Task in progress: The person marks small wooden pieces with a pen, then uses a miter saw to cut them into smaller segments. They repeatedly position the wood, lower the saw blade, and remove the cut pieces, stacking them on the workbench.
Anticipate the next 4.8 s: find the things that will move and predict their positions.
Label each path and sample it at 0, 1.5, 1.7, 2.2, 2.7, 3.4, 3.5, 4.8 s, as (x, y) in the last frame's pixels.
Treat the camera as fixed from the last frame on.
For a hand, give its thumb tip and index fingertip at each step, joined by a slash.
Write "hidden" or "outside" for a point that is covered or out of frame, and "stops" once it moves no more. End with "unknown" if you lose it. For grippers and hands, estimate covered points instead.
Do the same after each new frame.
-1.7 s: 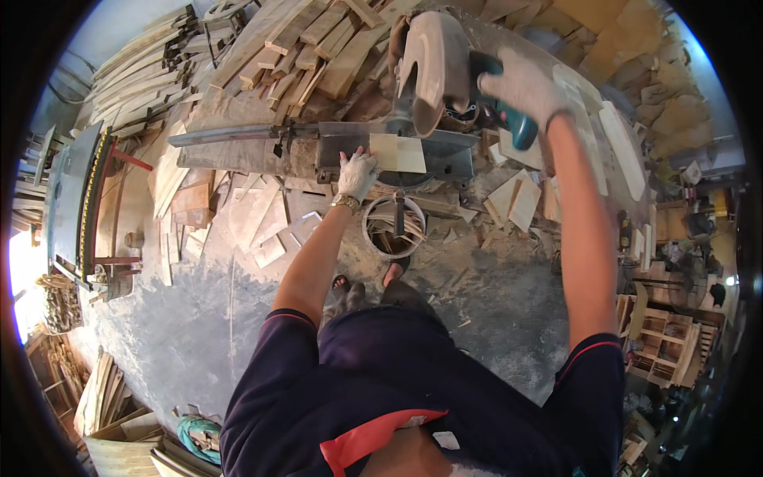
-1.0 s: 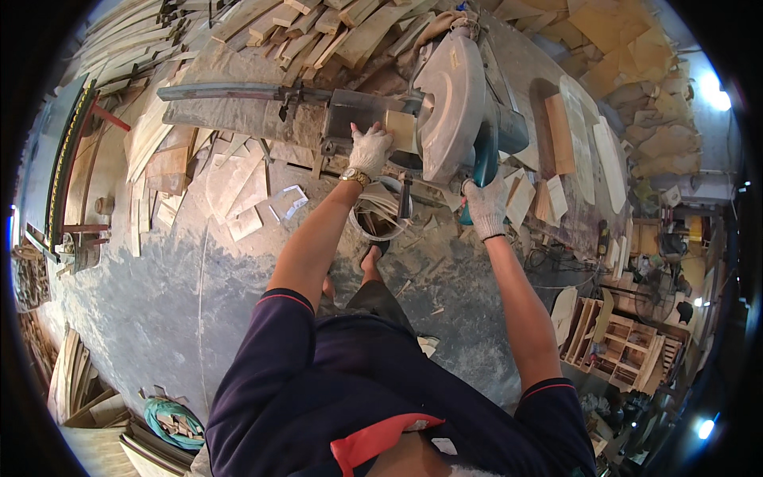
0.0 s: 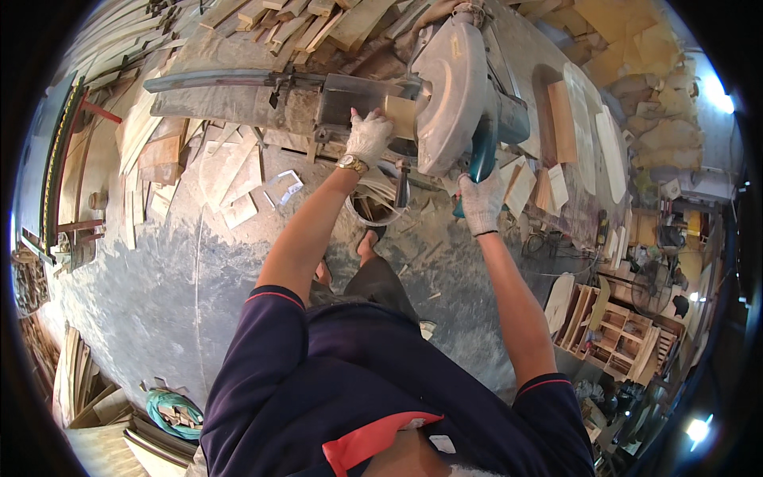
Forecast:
miter saw head with teal handle: (467, 105) (533, 75) (536, 62) stops
small wooden template block: (399, 117) (383, 121) (381, 114) (376, 113) (376, 116) (378, 117) (379, 117) (430, 185)
left hand: (390, 138)/(390, 125) (381, 144)/(368, 114) (385, 135)/(366, 99) (378, 134)/(358, 99) (383, 137)/(361, 107) (385, 142)/(359, 101) (386, 143)/(359, 101) (434, 204)/(418, 175)
right hand: (462, 175)/(478, 162) (536, 91)/(534, 100) (555, 81)/(534, 70) (460, 180)/(454, 173) (452, 203)/(451, 193) (452, 216)/(454, 204) (452, 216)/(455, 203) (555, 220)/(560, 224)

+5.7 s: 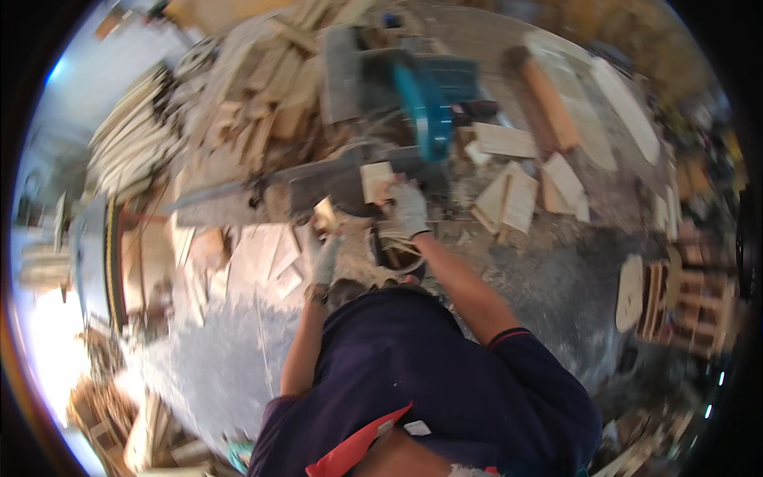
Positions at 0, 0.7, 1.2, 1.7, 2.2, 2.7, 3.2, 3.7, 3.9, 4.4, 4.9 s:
small wooden template block: (324, 216) (340, 209) (362, 185) (354, 181) (351, 185) (348, 184) (348, 184) (354, 187) (351, 186) (313, 191) (329, 206)
small pale wooden piece: (377, 181) (363, 187) hidden hidden hidden hidden hidden hidden hidden (352, 187) (357, 190)
left hand: (337, 229)/(318, 216) (354, 225)/(333, 209) (361, 213)/(352, 198) (355, 204)/(348, 201) (347, 209)/(340, 209) (345, 210)/(340, 208) (346, 207)/(337, 210) (352, 207)/(340, 209) (355, 196)/(335, 193) (314, 205)/(310, 201) (338, 218)/(321, 211)
right hand: (379, 203)/(385, 188) (374, 208)/(376, 194) (376, 209)/(379, 178) (371, 201)/(373, 179) (363, 208)/(367, 188) (362, 205)/(365, 184) (362, 205)/(365, 183) (367, 209)/(372, 190) (364, 214)/(366, 195) (366, 187)/(370, 182) (371, 207)/(371, 188)

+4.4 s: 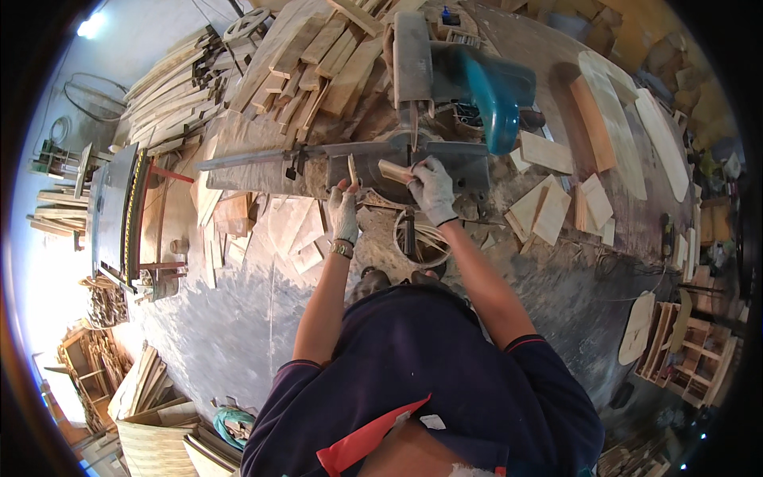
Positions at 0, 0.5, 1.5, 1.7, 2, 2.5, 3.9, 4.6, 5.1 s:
small wooden template block: (353, 171) (367, 188) (402, 169) (403, 168) (401, 169) (400, 168) (410, 166) (401, 168) (397, 169)
left hand: (352, 184)/(348, 180) (375, 201)/(358, 191) (397, 194)/(393, 184) (396, 191)/(392, 184) (395, 190)/(391, 184) (392, 190)/(386, 182) (404, 189)/(400, 183) (395, 189)/(390, 184) (390, 188)/(387, 182)
right hand: (407, 175)/(412, 171) (408, 196)/(411, 177) (417, 193)/(417, 166) (413, 192)/(417, 165) (410, 191)/(417, 164) (413, 193)/(419, 176) (424, 189)/(423, 180) (411, 195)/(414, 184) (486, 161)/(490, 156)

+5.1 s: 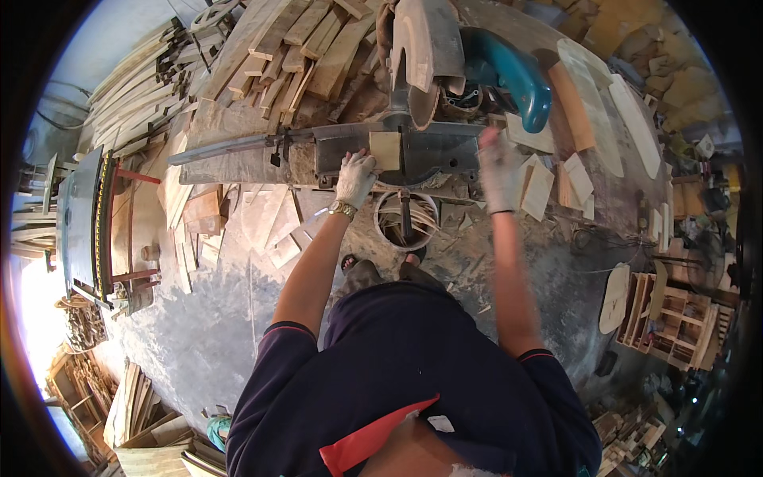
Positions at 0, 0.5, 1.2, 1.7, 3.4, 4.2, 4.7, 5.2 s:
miter saw head with teal handle: (470, 60) (464, 64) (454, 123) (456, 126) (461, 72) (470, 57) stops
small wooden template block: (384, 151) (391, 149) (394, 149) (396, 151) (375, 158) (483, 205) (462, 203) (451, 209)
left hand: (378, 171)/(374, 165) (385, 169)/(380, 164) (390, 170)/(384, 164) (391, 173)/(387, 166) (383, 177)/(361, 144) (486, 219)/(476, 203) (464, 211)/(456, 209) (444, 207)/(448, 218)
right hand: (484, 141)/(486, 136) (484, 55)/(498, 56) (461, 197)/(483, 179) (459, 201)/(488, 180) (514, 105)/(500, 98) (575, 211)/(575, 207) (590, 205)/(597, 205) (525, 165)/(528, 164)

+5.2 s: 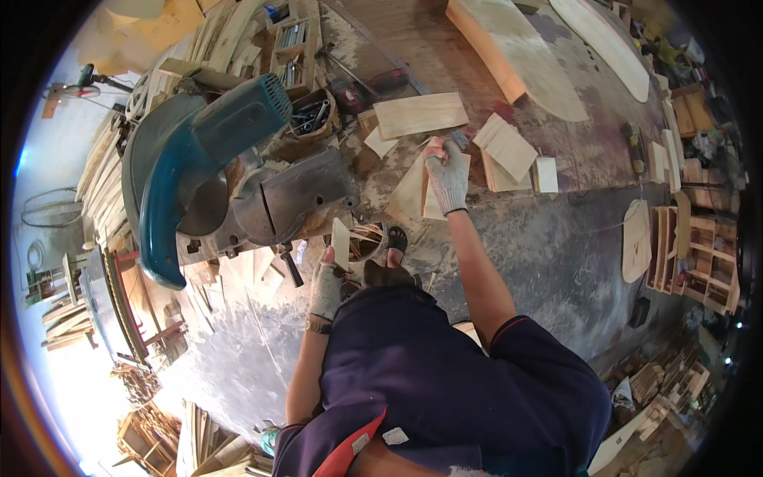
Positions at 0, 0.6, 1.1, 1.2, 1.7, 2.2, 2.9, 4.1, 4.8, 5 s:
small wooden template block: (341, 243) (340, 241) (327, 247) (326, 247) (317, 245) (277, 272) (278, 272) (250, 282) (259, 214) (265, 212)
short rectangular wooden board: (439, 185) (439, 152) (431, 113) stops
wide rectangular wooden board: (408, 191) (408, 191) (417, 190) (416, 192) (385, 193) (345, 260) (310, 308) (283, 206) (268, 211) (271, 209)
left hand: (327, 247)/(344, 251) (328, 247)/(344, 250) (316, 254)/(335, 254) (313, 252)/(331, 251) (304, 250)/(320, 250) (270, 282)/(280, 271) (286, 278)/(301, 274) (250, 286)/(255, 275) (268, 224)/(244, 212) (271, 236)/(258, 222)
right hand: (426, 155)/(433, 151) (429, 180)/(455, 148) (420, 195)/(402, 174) (427, 205)/(404, 184) (400, 216)/(400, 170) (381, 221)/(340, 221) (309, 294)/(307, 291) (315, 213)/(313, 185) (298, 220)/(300, 192) (289, 230)/(284, 203)

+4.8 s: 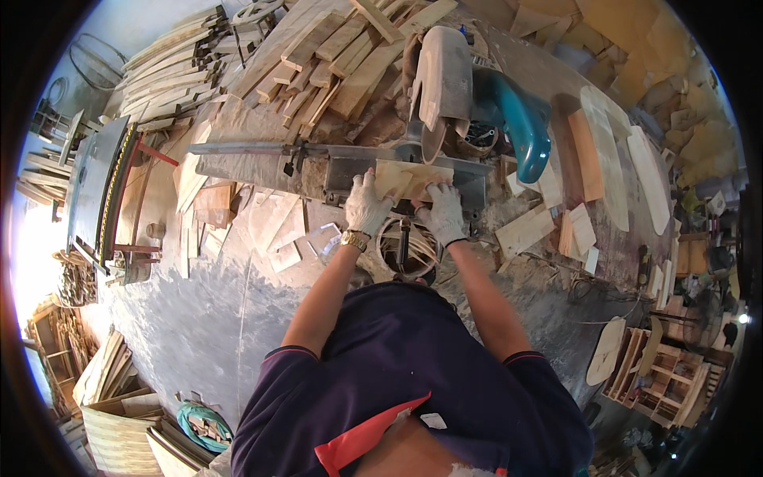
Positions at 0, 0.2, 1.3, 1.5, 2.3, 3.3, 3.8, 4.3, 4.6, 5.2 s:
miter saw head with teal handle: (483, 98) (483, 98) (483, 98) (483, 98) (464, 158) (457, 164) (441, 170) (434, 164) (445, 115) (415, 86)
small wooden template block: (389, 180) (390, 182) (393, 178) (394, 178) (404, 179) (403, 181) (389, 181) (384, 179) (379, 179) (443, 226)
wide rectangular wooden board: (415, 181) (414, 181) (416, 181) (419, 181) (416, 182) (416, 181) (424, 184) (432, 188) stops
left hand: (393, 193)/(372, 170) (381, 206)/(376, 187) (384, 198)/(378, 196) (386, 198)/(381, 191) (395, 200)/(392, 191) (392, 205)/(393, 194) (380, 201)/(380, 195) (374, 197)/(373, 193) (373, 197)/(369, 173) (434, 244)/(433, 221)
right hand: (414, 206)/(427, 184) (397, 211)/(406, 185) (436, 190)/(444, 175) (538, 147)/(535, 141) (464, 232)/(487, 219) (454, 243)/(475, 229) (437, 243)/(461, 227) (433, 235)/(459, 220) (473, 133)/(482, 135) (444, 237)/(439, 234)

